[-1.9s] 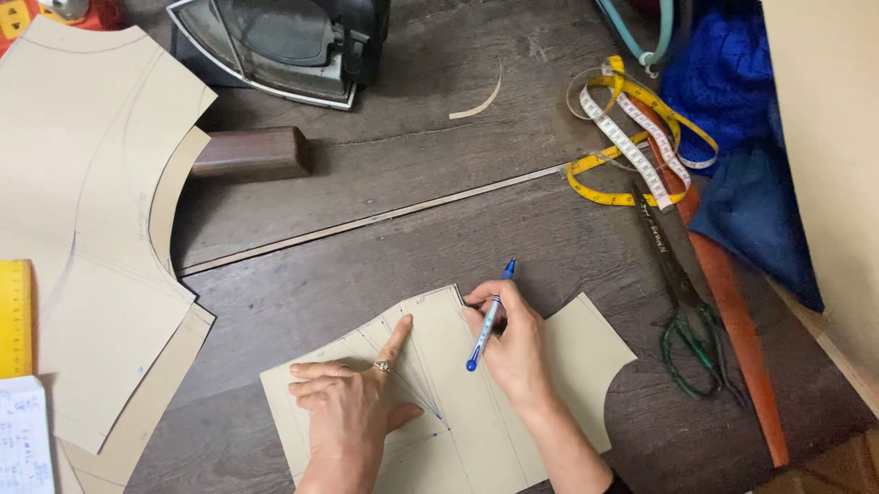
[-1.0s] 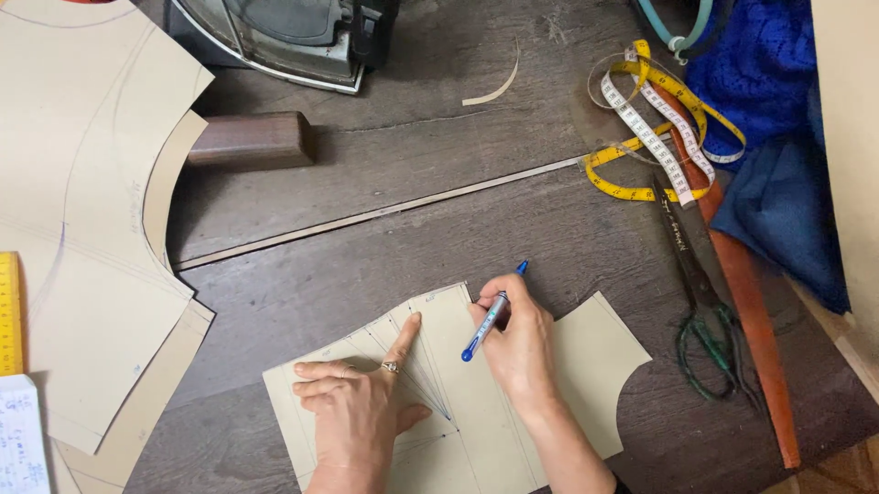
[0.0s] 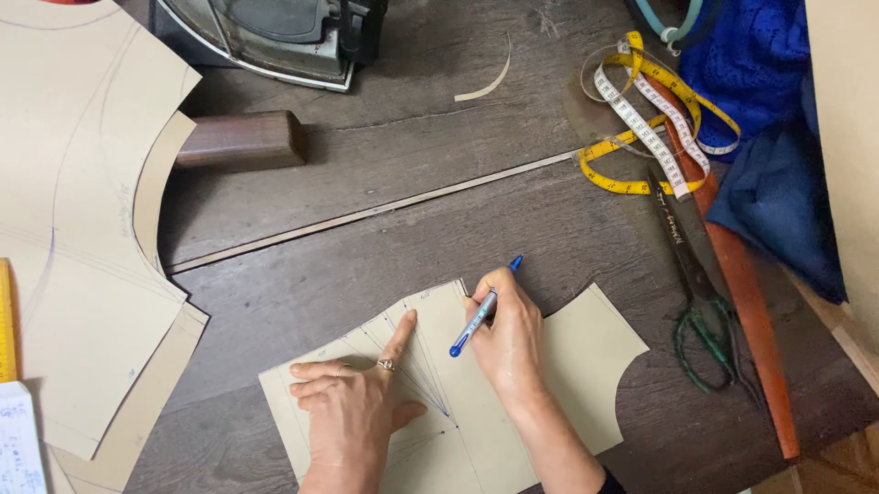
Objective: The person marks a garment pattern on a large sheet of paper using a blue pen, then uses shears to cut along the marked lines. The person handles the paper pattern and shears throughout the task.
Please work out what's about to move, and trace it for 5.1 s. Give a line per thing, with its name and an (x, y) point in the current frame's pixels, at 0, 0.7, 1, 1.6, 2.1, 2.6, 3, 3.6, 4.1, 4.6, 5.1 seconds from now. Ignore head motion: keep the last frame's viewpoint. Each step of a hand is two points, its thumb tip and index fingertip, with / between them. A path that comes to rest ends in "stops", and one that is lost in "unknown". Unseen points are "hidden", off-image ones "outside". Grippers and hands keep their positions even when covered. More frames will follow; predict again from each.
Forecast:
blue pen: (486, 306) (487, 302) (489, 304) (650, 329) (641, 310) stops
left hand: (428, 414)/(409, 319) (418, 379)/(416, 360) (459, 382)/(480, 358) (463, 377)/(511, 344) (455, 377)/(511, 343) (450, 374)/(505, 336) (449, 372)/(493, 327) stops
right hand: (469, 306)/(482, 299) (472, 305)/(483, 298) (475, 306)/(485, 300) (613, 320)/(633, 318) (611, 304)/(628, 308) stops

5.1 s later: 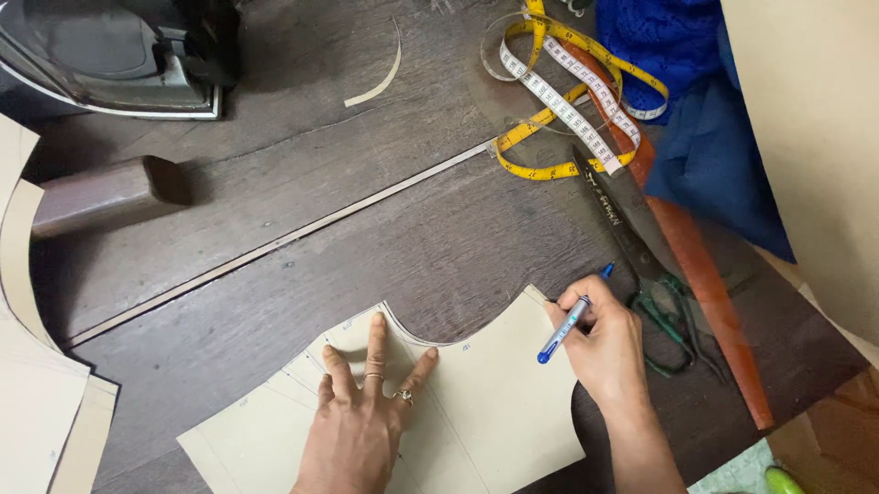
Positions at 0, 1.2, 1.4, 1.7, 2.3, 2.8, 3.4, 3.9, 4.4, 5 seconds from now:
blue pen: (575, 313) (575, 313) (575, 313) (574, 313) (574, 313) (575, 313) (603, 315) (524, 381) stops
left hand: (387, 404)/(430, 354) (385, 411)/(431, 355) (384, 410)/(431, 355) (386, 411)/(432, 355) (386, 412)/(431, 356) (390, 408)/(431, 354) (390, 414)/(444, 356) (384, 428)/(446, 359) (387, 429)/(447, 361) (391, 426)/(445, 358)
right hand: (547, 311)/(566, 314) (549, 311)/(566, 315) (548, 311)/(565, 315) (548, 311)/(566, 314) (548, 312)/(565, 313) (548, 312)/(565, 313) (564, 313)/(580, 310) (499, 373)/(506, 347) stops

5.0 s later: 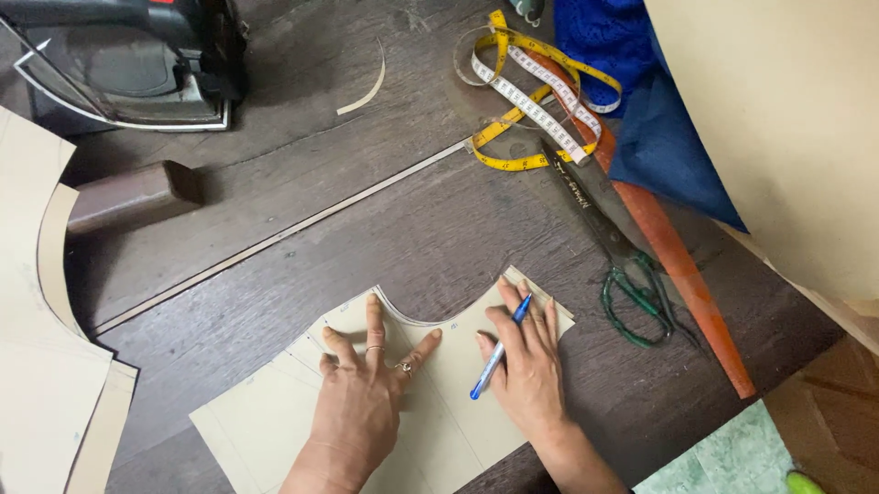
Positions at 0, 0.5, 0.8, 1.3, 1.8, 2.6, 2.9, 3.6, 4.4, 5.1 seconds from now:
blue pen: (501, 346) (500, 345) (500, 344) (500, 346) (500, 349) (501, 350) (502, 351) (519, 337) (597, 286) (577, 293)
left hand: (387, 397)/(435, 334) (395, 399)/(434, 333) (397, 400)/(431, 333) (396, 399)/(431, 333) (395, 391)/(402, 320) (423, 373)/(389, 315) (426, 374)/(390, 316) (484, 368)/(500, 323) (502, 348)/(538, 304) (509, 344)/(542, 299)
right hand: (479, 337)/(485, 313) (477, 336)/(485, 314) (478, 336)/(485, 314) (478, 338)/(486, 315) (479, 340)/(486, 319) (479, 342)/(486, 320) (479, 343)/(487, 322) (504, 334)/(495, 322) (564, 282)/(560, 274) (551, 289)/(540, 278)

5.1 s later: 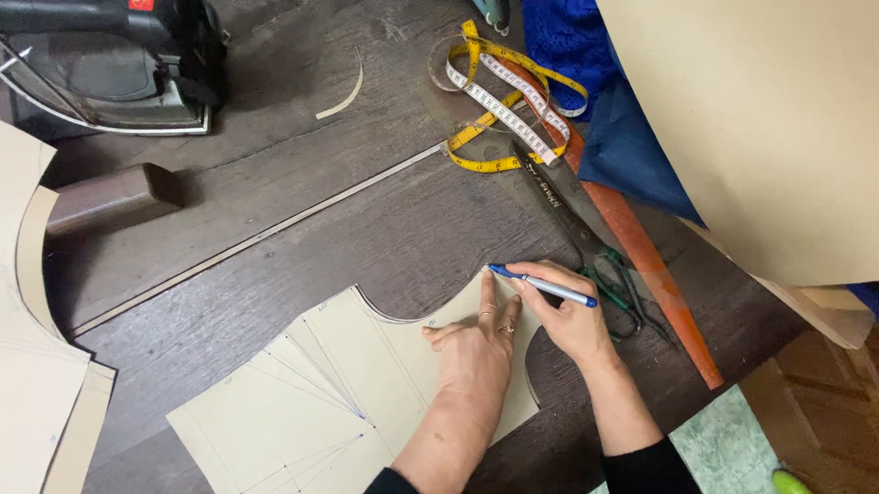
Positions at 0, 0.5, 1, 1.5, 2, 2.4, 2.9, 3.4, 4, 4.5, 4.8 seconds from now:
blue pen: (543, 284) (540, 293) (512, 301) (510, 300) (512, 304) (518, 303) (522, 300) (532, 288) (546, 246) (542, 262) (535, 263)
left hand: (485, 339)/(516, 295) (486, 340)/(515, 297) (393, 351)/(395, 315) (367, 341)/(364, 306) (365, 341)/(363, 307) (363, 345)/(362, 312) (364, 345)/(362, 312) (362, 346)/(360, 314) (359, 348)/(358, 319) (363, 349)/(361, 319) (366, 348)/(368, 319)
right hand: (518, 282)/(508, 271) (520, 289)/(507, 271) (492, 296)/(483, 281) (488, 295)/(482, 280) (490, 295)/(483, 281) (496, 294)/(490, 285) (499, 292)/(494, 283) (513, 278)/(505, 266) (525, 240)/(515, 234) (513, 268)/(508, 262) (506, 288)/(505, 262)

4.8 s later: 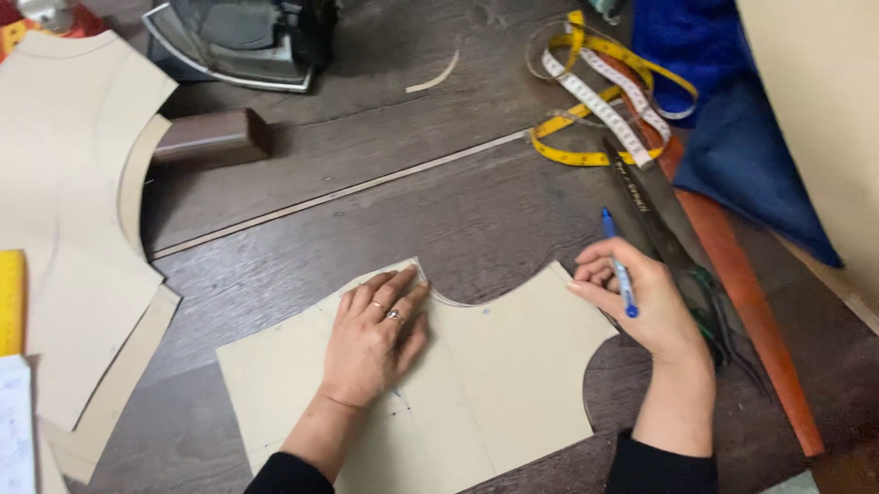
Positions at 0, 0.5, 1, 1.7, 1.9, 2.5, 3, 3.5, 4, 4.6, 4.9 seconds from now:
blue pen: (618, 262) (616, 256) (608, 250) (608, 249) (607, 250) (608, 252) (606, 252) (605, 252) (616, 249) (646, 269) (642, 265)
left hand: (421, 318)/(428, 288) (422, 315)/(431, 287) (423, 315)/(431, 285) (436, 312)/(440, 281) (434, 315)/(436, 282) (426, 310)/(424, 279) (428, 311)/(424, 279) (432, 312)/(428, 278) (483, 339)/(430, 276) stops
right hand: (578, 285)/(583, 256) (575, 283)/(583, 265) (574, 284)/(578, 262) (576, 281)/(584, 268) (573, 280)/(580, 267) (568, 282)/(577, 271) (567, 282)/(577, 271) (565, 282)/(576, 268) (577, 294)/(591, 266) (617, 309)/(634, 289) (617, 312)/(635, 286)

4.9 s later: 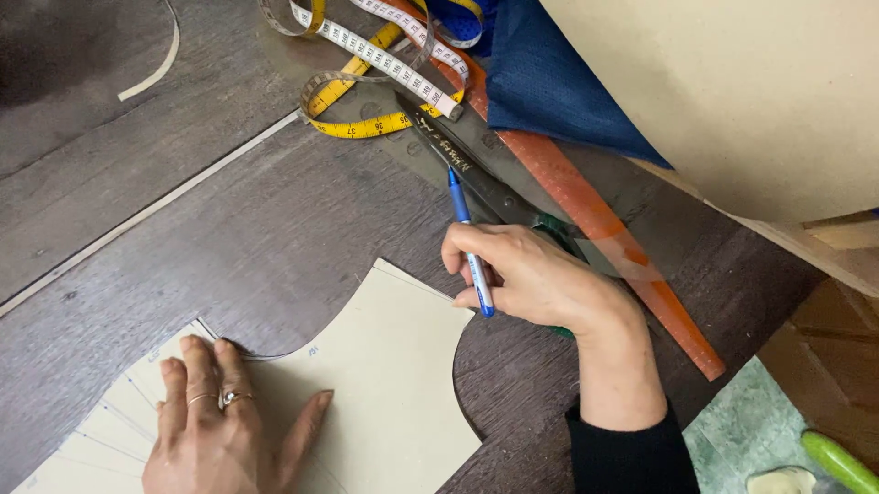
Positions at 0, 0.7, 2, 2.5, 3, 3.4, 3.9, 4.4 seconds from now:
blue pen: (470, 243) (452, 238) (433, 234) (411, 246) (399, 254) (396, 254) (436, 216) (413, 231)
left hand: (326, 396)/(217, 341) (346, 402)/(310, 322) (348, 401)/(309, 321) (350, 401)/(305, 322) (352, 407)/(258, 322) (338, 419)/(286, 330) (339, 420)/(300, 334) (340, 421)/(298, 335)
right hand: (461, 308)/(465, 273) (429, 293)/(443, 267) (408, 282)/(417, 263) (374, 278)/(378, 273) (365, 281)/(370, 278) (361, 278)/(365, 280) (394, 224)/(401, 219) (378, 241)/(374, 231)

